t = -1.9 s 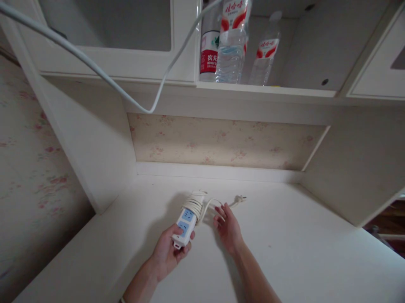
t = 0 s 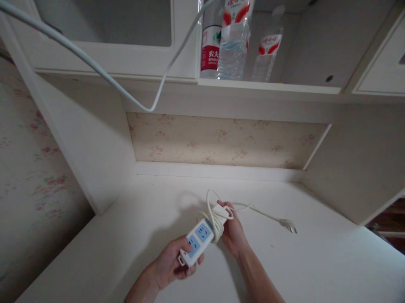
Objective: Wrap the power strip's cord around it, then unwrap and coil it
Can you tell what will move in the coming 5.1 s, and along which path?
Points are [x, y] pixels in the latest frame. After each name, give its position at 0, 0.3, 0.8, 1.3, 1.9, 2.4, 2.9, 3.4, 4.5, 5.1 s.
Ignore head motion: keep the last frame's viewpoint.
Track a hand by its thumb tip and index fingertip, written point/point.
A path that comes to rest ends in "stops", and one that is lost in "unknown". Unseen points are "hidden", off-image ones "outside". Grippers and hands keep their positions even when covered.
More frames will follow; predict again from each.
white power strip with blue sockets and cord: [204, 233] [194, 221] [202, 231] [207, 244] [198, 230] [196, 225] [191, 222] [186, 215] [178, 212] [191, 280]
left hand: [191, 245]/[202, 248] [188, 233]/[195, 235] [190, 245]/[202, 247] [192, 257]/[204, 258] [185, 244]/[198, 243] [183, 237]/[196, 238] [180, 235]/[193, 236] [177, 230]/[189, 228] [171, 226]/[183, 225] [165, 278]/[174, 275]

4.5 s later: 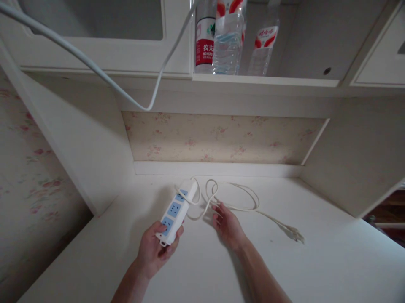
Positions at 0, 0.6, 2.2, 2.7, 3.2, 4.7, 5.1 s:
white power strip with blue sockets and cord: [177, 210] [191, 277] [131, 206] [124, 203] [119, 201] [112, 205] [111, 206]
left hand: [170, 226]/[182, 224] [165, 277]/[174, 274] [136, 210]/[132, 212] unknown
right hand: [221, 204]/[218, 205] [227, 201]/[223, 201] [297, 212]/[296, 217] unknown

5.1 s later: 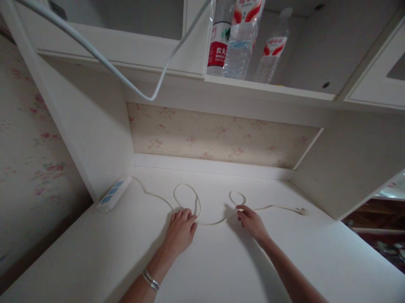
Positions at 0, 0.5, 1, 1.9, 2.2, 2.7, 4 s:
left hand: [195, 224]/[197, 221] [196, 223]/[196, 224] [187, 212]/[192, 211] [193, 216]/[194, 217] [192, 214]/[199, 210] [191, 213]/[194, 213] [185, 204]/[187, 205]
right hand: [241, 212]/[238, 210] [268, 207]/[271, 211] [321, 187]/[314, 182] [199, 178]/[193, 178] [176, 208]/[178, 210] [162, 265]/[155, 266] [221, 237]/[215, 238]

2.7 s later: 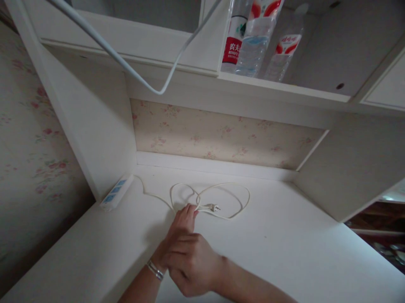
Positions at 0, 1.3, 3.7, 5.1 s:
left hand: [196, 213]/[199, 213] [191, 205]/[192, 206] [138, 190]/[139, 183] [155, 171]/[156, 177]
right hand: [172, 268]/[163, 269] [227, 239]/[221, 240] [264, 201]/[258, 198] [278, 178]/[277, 183]

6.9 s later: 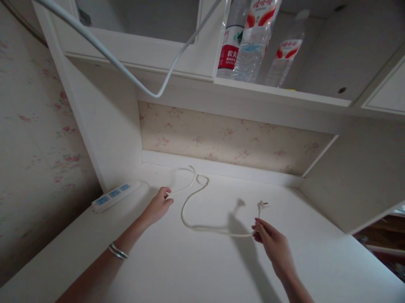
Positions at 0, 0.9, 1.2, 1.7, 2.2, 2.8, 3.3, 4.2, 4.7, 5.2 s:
left hand: [171, 199]/[171, 191] [189, 242]/[189, 236] [191, 236]/[190, 235] [180, 213]/[181, 197] [177, 211]/[181, 204] [147, 191]/[148, 200] [143, 188]/[146, 197] [178, 202]/[183, 202] [195, 224]/[198, 224] unknown
right hand: [258, 224]/[254, 220] [192, 202]/[187, 204] [196, 202]/[192, 205] [197, 228]/[193, 219] [181, 214]/[177, 206] [263, 209]/[267, 217] [290, 202]/[291, 206] [224, 193]/[231, 209] [179, 217]/[181, 226] [177, 206]/[177, 215]

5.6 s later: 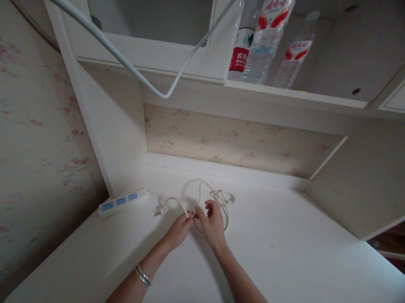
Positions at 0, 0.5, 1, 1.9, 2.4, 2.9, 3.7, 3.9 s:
white power strip with blue sockets and cord: [123, 202] [126, 208] [126, 212] [130, 213] [130, 212] [121, 212] [111, 215] [119, 217]
left hand: [194, 219]/[200, 223] [186, 214]/[186, 222] [187, 220]/[187, 226] [184, 230]/[191, 228] [192, 216]/[190, 222] [181, 208]/[178, 217] [161, 193]/[164, 202] [169, 195]/[174, 198]
right hand: [199, 207]/[200, 205] [221, 189]/[215, 196] [190, 214]/[184, 200] [187, 222]/[173, 219] [194, 212]/[191, 212] [221, 189]/[227, 193] [270, 186]/[267, 188] [254, 199]/[247, 198]

